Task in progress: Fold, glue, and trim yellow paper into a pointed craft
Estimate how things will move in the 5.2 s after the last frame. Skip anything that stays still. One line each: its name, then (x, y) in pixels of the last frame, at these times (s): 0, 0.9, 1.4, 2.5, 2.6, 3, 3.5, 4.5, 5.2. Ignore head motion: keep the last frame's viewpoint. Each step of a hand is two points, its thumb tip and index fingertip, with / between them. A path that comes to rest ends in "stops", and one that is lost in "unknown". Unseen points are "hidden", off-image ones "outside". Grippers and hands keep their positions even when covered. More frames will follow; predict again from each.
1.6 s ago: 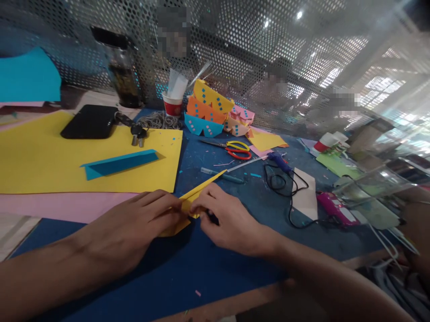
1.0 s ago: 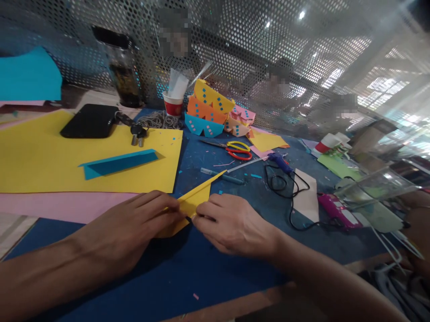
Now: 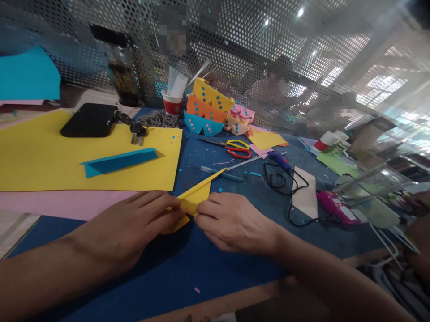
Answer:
folded yellow paper glasses craft: (183, 204) (183, 203) (184, 203) (183, 202) (183, 203) (182, 202) (182, 205) (184, 214) (190, 217)
left hand: (154, 220)/(182, 221) (153, 223)/(184, 220) (150, 218)/(185, 215) (155, 214)/(183, 216) (156, 213)/(182, 217) (168, 205)/(179, 198) unknown
right hand: (198, 222)/(202, 227) (201, 219)/(201, 224) (208, 215)/(195, 218) (206, 214)/(194, 218) (207, 214)/(195, 220) (206, 213)/(195, 218) (205, 191)/(208, 194) (197, 198)/(199, 197) (204, 207)/(198, 205)

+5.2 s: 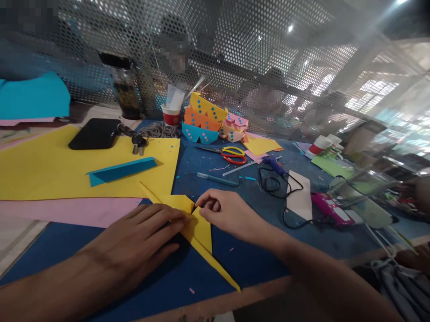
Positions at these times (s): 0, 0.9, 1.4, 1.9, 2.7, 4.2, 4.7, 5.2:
folded yellow paper glasses craft: (187, 222) (189, 223) (179, 207) (188, 210) (200, 213) (195, 215) stops
left hand: (171, 239)/(188, 229) (175, 239)/(190, 228) (166, 211)/(166, 209) unknown
right hand: (200, 212)/(195, 210) (200, 209)/(199, 212) (194, 194)/(199, 196) (224, 175)/(222, 176) (210, 205)/(207, 207) (201, 219)/(195, 225) (193, 226)/(194, 228) (193, 227)/(194, 228)

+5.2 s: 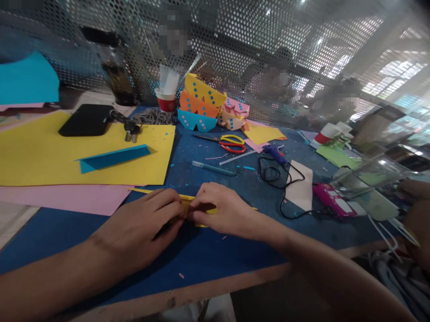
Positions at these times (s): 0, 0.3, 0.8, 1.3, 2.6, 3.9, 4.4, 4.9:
right hand: (187, 216)/(188, 216) (192, 215)/(187, 216) (192, 214)/(188, 216) (191, 214)/(190, 217) (196, 214)/(192, 213) (189, 214)/(194, 215) (192, 212)/(193, 211) (191, 208)/(192, 209)

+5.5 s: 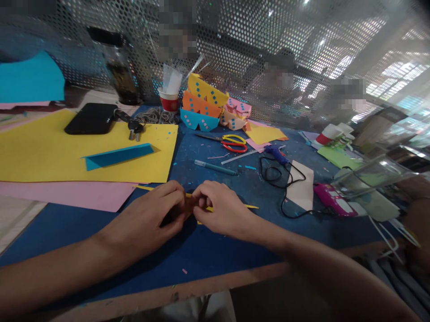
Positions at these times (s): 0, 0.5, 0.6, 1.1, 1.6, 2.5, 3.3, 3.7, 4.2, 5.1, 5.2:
left hand: (183, 207)/(179, 219) (182, 206)/(185, 217) (175, 209)/(187, 220) (168, 215)/(188, 221) (167, 219)/(190, 222) (162, 219)/(187, 224) (161, 226)/(184, 228) (158, 222)/(184, 225) (164, 225)/(192, 219) (167, 229)/(190, 225) (165, 230)/(189, 225)

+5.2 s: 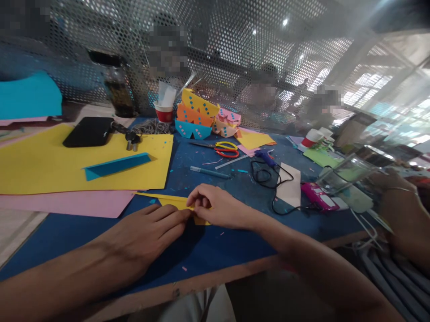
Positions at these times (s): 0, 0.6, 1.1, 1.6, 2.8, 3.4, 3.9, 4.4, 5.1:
folded yellow paper glasses craft: (184, 204) (188, 204) (190, 205) (191, 202) (196, 195) (195, 200) (194, 200) (192, 194) (194, 193)
left hand: (164, 236)/(187, 229) (161, 231)/(188, 227) (154, 215)/(186, 217) (168, 201)/(181, 191) (176, 195)/(174, 202) (177, 197)/(171, 207) (180, 203)/(172, 204) (176, 196)/(167, 200) (175, 199)/(169, 198)
right hand: (196, 210)/(188, 208) (197, 202)/(191, 202) (203, 199)/(208, 200) (199, 199)/(201, 197) (195, 188)/(199, 183) (188, 196)/(196, 186) (190, 193)/(195, 186) (192, 196)/(195, 185) (198, 188)/(197, 188)

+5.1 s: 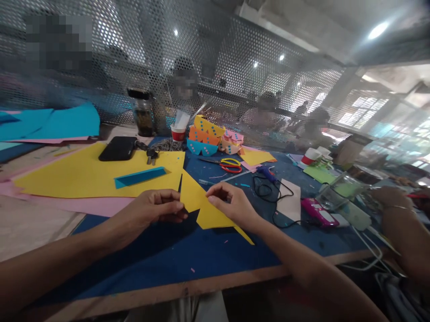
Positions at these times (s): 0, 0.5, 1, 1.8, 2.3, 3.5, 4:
folded yellow paper glasses craft: (203, 201) (201, 201) (197, 211) (196, 206) (199, 207) (202, 200) (201, 201)
left hand: (189, 205)/(182, 206) (189, 207)/(180, 208) (194, 212)/(192, 216) (193, 208)/(188, 212) (191, 211)/(190, 213) (193, 209)/(181, 212) (192, 207)/(178, 211)
right hand: (206, 198)/(205, 198) (207, 197)/(205, 197) (203, 205)/(197, 207) (204, 200)/(205, 193) (203, 199)/(204, 205) (206, 198)/(213, 206) (210, 192)/(215, 204)

